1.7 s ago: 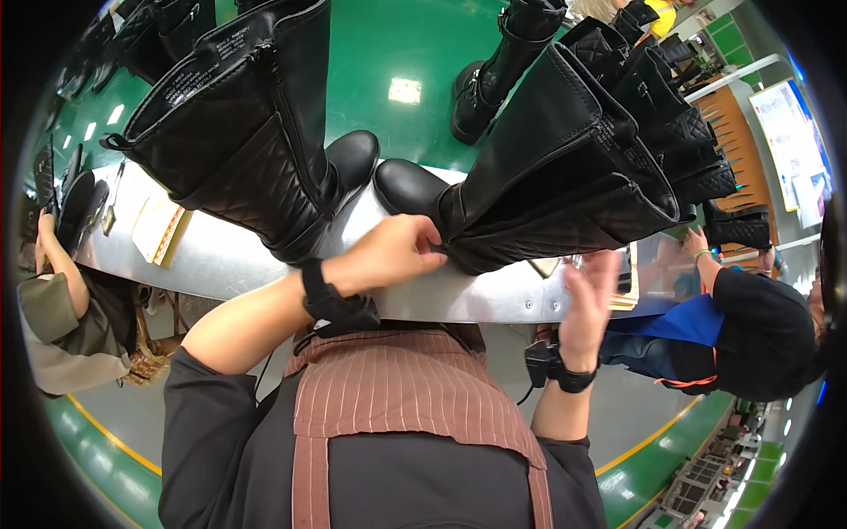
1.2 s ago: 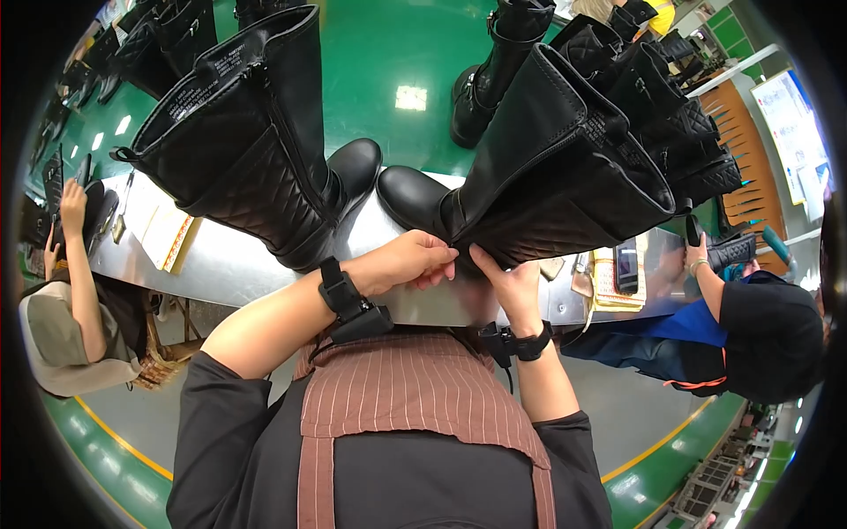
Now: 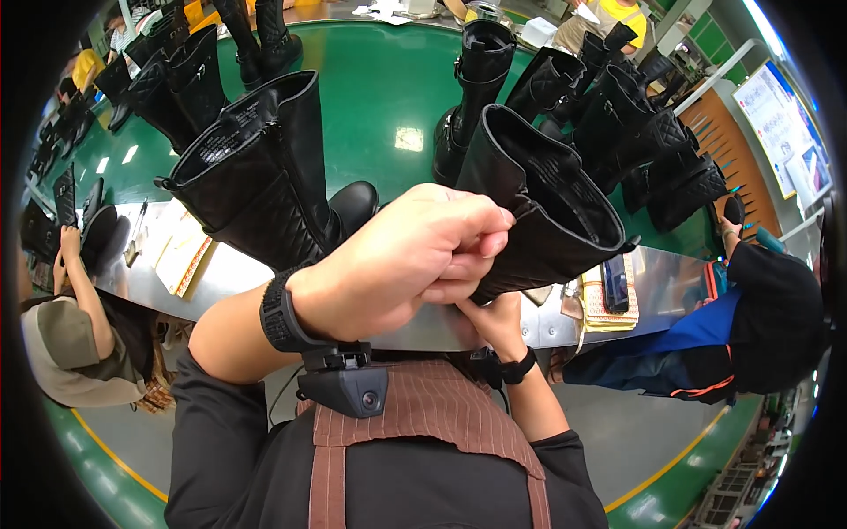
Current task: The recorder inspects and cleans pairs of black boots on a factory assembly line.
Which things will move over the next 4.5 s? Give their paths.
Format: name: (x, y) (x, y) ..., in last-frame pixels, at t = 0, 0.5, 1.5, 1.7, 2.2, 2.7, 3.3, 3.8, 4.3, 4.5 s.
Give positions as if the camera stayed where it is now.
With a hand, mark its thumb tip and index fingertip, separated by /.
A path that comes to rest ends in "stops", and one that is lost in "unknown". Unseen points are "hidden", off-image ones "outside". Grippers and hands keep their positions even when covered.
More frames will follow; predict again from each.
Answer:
tall black quilted boot: (265, 179) (265, 179) (265, 179) (265, 179) (265, 179) (265, 179) (268, 191) (290, 217) (273, 221) (377, 278)
tall black quilted boot: (536, 212) (530, 215) (523, 205) (523, 205) (525, 206) (527, 205) (493, 210) (504, 249) (546, 265) (454, 258)
left hand: (509, 205)/(471, 250) (510, 215)/(472, 258) (492, 214)/(475, 192) (507, 200)/(490, 189) (514, 183)/(500, 248) (511, 161)/(484, 221) (311, 296)/(298, 249) (326, 260)/(343, 242) (345, 301)/(361, 276) (335, 254)/(340, 217)
right hand: (455, 292)/(466, 265) (447, 292)/(459, 263) (444, 294)/(462, 265) (444, 294)/(460, 266) (443, 295)/(458, 265) (443, 294)/(458, 264) (430, 298)/(437, 262) (463, 290)/(447, 265) (443, 313)/(433, 288) (461, 274)/(467, 230)

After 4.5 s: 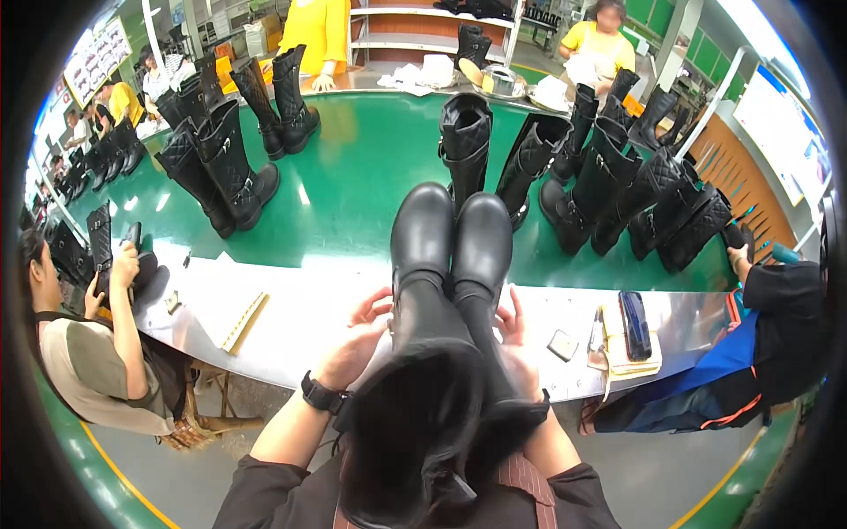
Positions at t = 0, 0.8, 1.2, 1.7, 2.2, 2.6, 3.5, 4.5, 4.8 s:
tall black quilted boot: (417, 344) (436, 236) (410, 218) (413, 227) (403, 212) (393, 212) (479, 356) (426, 252) (406, 263)
tall black quilted boot: (487, 324) (542, 244) (500, 220) (499, 224) (508, 221) (514, 219) (541, 432) (495, 252) (510, 255)
left hand: (380, 323)/(383, 289) (381, 314)/(409, 304) (367, 309)/(399, 299) (369, 307)/(399, 296) (367, 309)/(383, 285) (374, 313)/(368, 288) (386, 315)/(421, 320) (441, 361)/(450, 318) (430, 355)/(439, 305)
right hand: (494, 339)/(498, 298) (521, 325)/(480, 315) (527, 330)/(499, 312) (531, 325)/(501, 312) (530, 330)/(507, 312) (514, 340)/(520, 316) (482, 355)/(499, 309) (472, 341)/(478, 310) (465, 360)/(507, 301)

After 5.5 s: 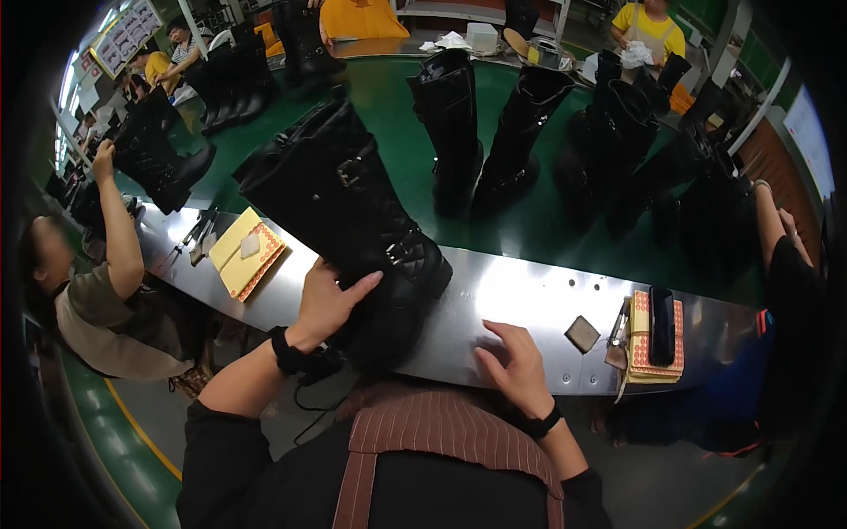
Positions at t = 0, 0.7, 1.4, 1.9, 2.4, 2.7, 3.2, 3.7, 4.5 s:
tall black quilted boot: (355, 218) (390, 12) (383, 81) stops
tall black quilted boot: (311, 212) (366, 54) (388, 64) stops
tall black quilted boot: (450, 132) (450, 132) (450, 132) (450, 132) (458, 156) (460, 173) (417, 250) (412, 245) (417, 322)
tall black quilted boot: (519, 139) (519, 139) (519, 139) (519, 139) (507, 144) (518, 165) (555, 266) (587, 272) (587, 272)
left hand: (378, 277)/(363, 251) (403, 76)/(381, 82) (416, 119)/(411, 111) (429, 106)/(452, 52) (508, 116)/(487, 90) (529, 107)/(507, 82) (438, 341)/(451, 249) (385, 361)/(403, 312) (352, 451)/(379, 457)
right hand: (479, 355)/(486, 325) (519, 370)/(524, 361) (519, 376)/(524, 364) (514, 359)/(520, 358) (515, 354)/(520, 356) (511, 352)/(543, 316) (506, 337)/(527, 301) (567, 357)/(620, 339) (464, 344)/(484, 283)

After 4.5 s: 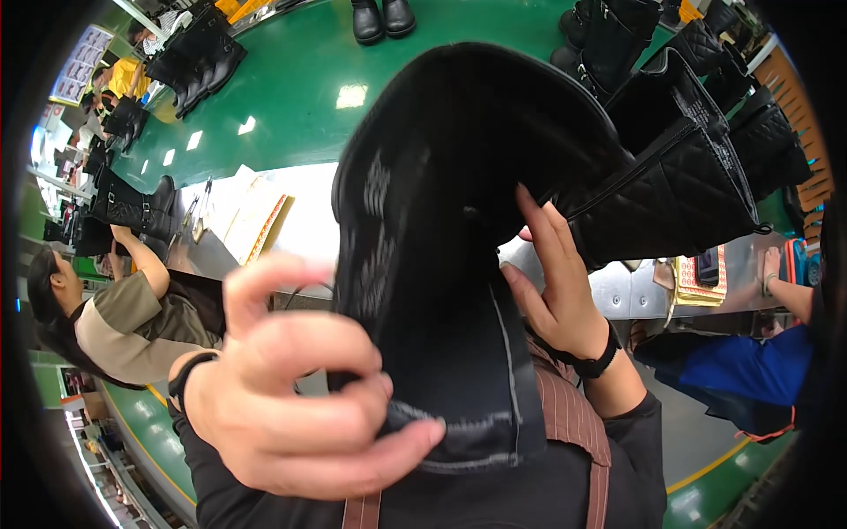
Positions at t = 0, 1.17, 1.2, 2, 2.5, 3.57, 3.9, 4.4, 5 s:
tall black quilted boot: (443, 251) (352, 193) (359, 191) (367, 188) (357, 183) (356, 188) (335, 171) (310, 167) (310, 167)
tall black quilted boot: (662, 179) (662, 179) (662, 179) (662, 179) (662, 179) (662, 179) (662, 179) (619, 172) (632, 172)
left hand: (382, 435)/(417, 442) (436, 298)/(420, 259) (437, 299)/(420, 259) (426, 287)/(419, 257) (425, 288)/(413, 249) (420, 288)/(416, 256) (391, 254)/(382, 234) (468, 256)/(454, 207) (570, 138)/(566, 127)
right hand: (503, 272)/(520, 194) (448, 267)/(459, 267) (450, 266)/(459, 267) (414, 252)/(415, 273) (425, 204)/(397, 165) (394, 267)/(404, 311) (726, 269)/(786, 175) (679, 268)/(666, 232) (673, 258)/(749, 209)

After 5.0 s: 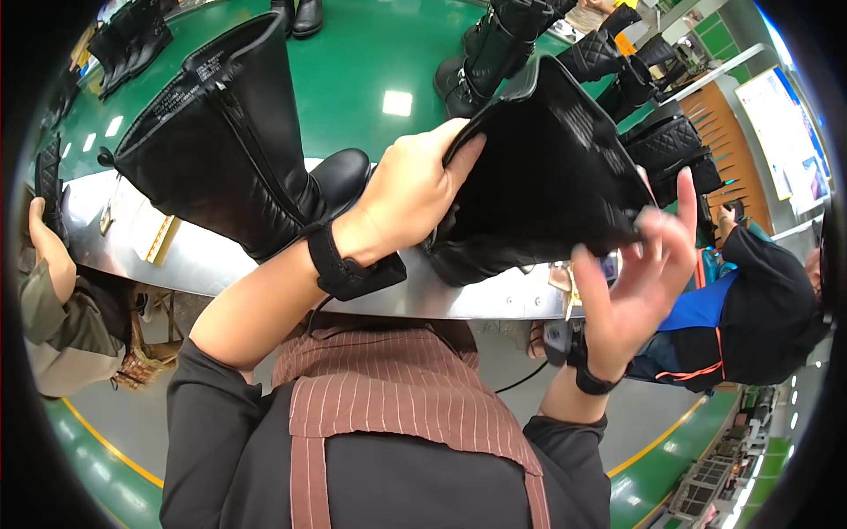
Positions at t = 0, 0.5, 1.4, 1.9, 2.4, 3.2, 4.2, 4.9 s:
tall black quilted boot: (238, 152) (238, 152) (238, 152) (238, 152) (226, 163) (243, 184) (386, 54) (343, 53)
tall black quilted boot: (536, 179) (518, 180) (525, 182) (518, 182) (495, 221) (398, 207) (520, 151) (467, 110)
left hand: (478, 144)/(476, 134) (435, 269)/(421, 258) (511, 159)/(420, 221) (264, 305)/(243, 277) (306, 238)/(318, 208) (364, 240)/(372, 226) (322, 183)/(367, 180) (294, 182)/(334, 170)
right hand: (575, 251)/(651, 206) (468, 297)/(512, 238) (438, 277)/(453, 248) (444, 277)/(453, 228) (433, 252)/(427, 227) (419, 255)/(455, 183) (485, 214)/(436, 202) (481, 221)/(449, 202)

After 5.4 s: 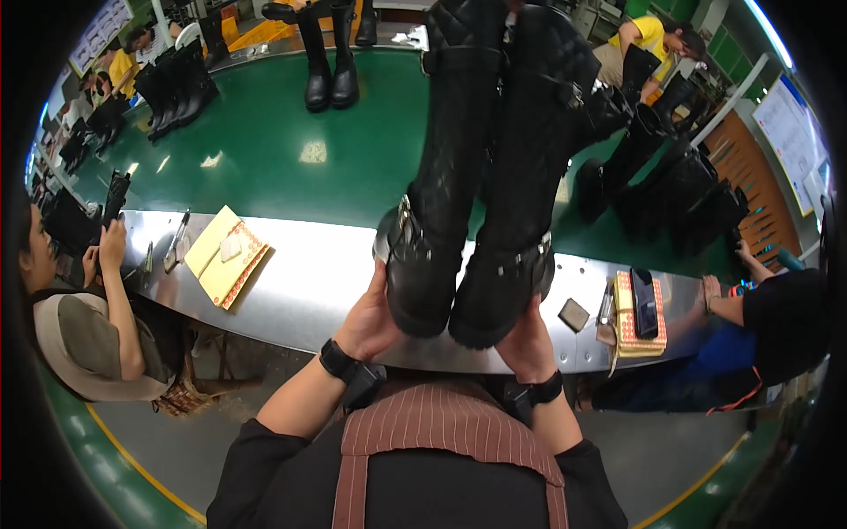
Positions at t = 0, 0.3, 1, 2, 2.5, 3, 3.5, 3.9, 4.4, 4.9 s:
tall black quilted boot: (344, 60) (344, 60) (344, 60) (344, 60) (344, 60) (344, 60) (344, 60) (332, 47) (329, 72) hidden
tall black quilted boot: (316, 61) (316, 61) (316, 61) (316, 61) (316, 61) (316, 61) (316, 61) (304, 50) (302, 68) (289, 78)
tall black quilted boot: (443, 179) (489, 260) (543, 318) (410, 216) (420, 224) (372, 64) (412, 54) (394, 54) stops
tall black quilted boot: (523, 185) (564, 319) (564, 376) (490, 176) (375, 187) (345, 42) (377, 44) (363, 52) stops
left hand: (378, 257)/(427, 253) (401, 256)/(441, 250) (429, 269)/(452, 269) (459, 335)/(450, 298) (443, 260)/(428, 224) (374, 95)/(358, 91) (412, 95)/(390, 86) (325, 91)/(313, 87) (310, 110)/(281, 98) (272, 118)/(258, 113)
right hand: (532, 297)/(497, 275) (513, 332)/(502, 269) (533, 295)/(521, 276) (462, 309)/(475, 269) (466, 334)/(464, 316) (514, 341)/(516, 340) (517, 367)/(524, 360) (520, 363)/(527, 359) (529, 363)/(536, 366) (504, 347)/(512, 347)

